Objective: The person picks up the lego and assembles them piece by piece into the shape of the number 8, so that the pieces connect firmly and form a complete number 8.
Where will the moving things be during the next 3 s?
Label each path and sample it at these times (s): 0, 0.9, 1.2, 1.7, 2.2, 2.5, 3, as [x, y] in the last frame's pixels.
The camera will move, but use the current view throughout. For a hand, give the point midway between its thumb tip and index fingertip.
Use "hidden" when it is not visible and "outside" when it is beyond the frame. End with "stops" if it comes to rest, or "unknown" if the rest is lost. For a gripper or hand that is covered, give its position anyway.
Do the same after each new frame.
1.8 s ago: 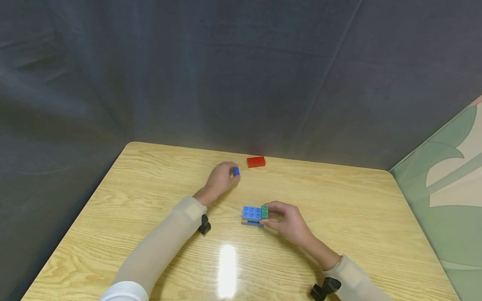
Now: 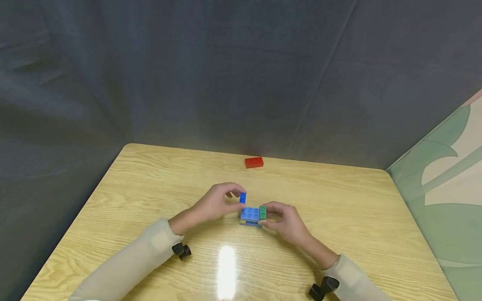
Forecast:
small dark blue lego brick: [242, 198] [245, 209] stops
left hand: [251, 201] [252, 212] stops

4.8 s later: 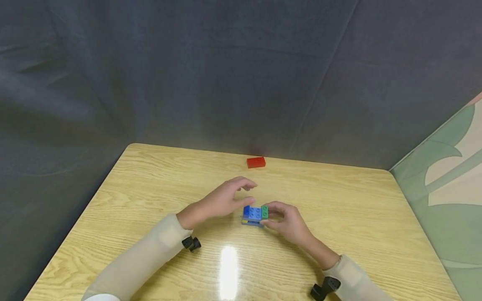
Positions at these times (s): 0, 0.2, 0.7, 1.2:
left hand: [261, 193] [261, 181] [259, 166] [257, 163]

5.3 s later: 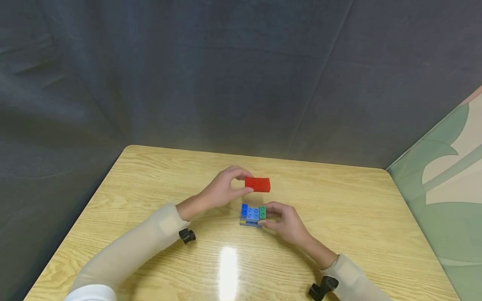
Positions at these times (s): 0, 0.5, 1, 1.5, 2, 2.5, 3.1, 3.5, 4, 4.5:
red lego brick: [258, 184] [257, 197] [255, 203] [255, 207] stops
left hand: [259, 185] [258, 197] [256, 204] [255, 207] stops

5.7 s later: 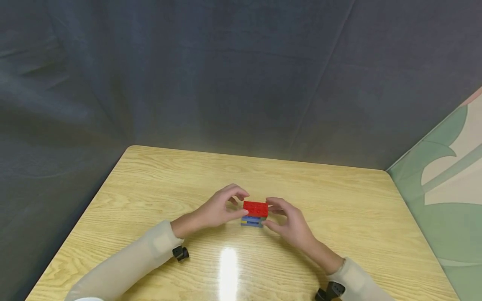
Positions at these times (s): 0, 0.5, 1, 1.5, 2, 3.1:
red lego brick: [255, 209] [255, 209] [255, 210] [255, 205] [256, 197] [255, 190]
light blue, green and yellow lego assembly: [253, 222] [253, 222] [252, 222] [252, 219] [253, 214] [254, 209]
left hand: [254, 206] [250, 210] [252, 212] [252, 207] [253, 196] [251, 193]
right hand: [270, 212] [272, 213] [270, 214] [270, 210] [270, 200] [269, 194]

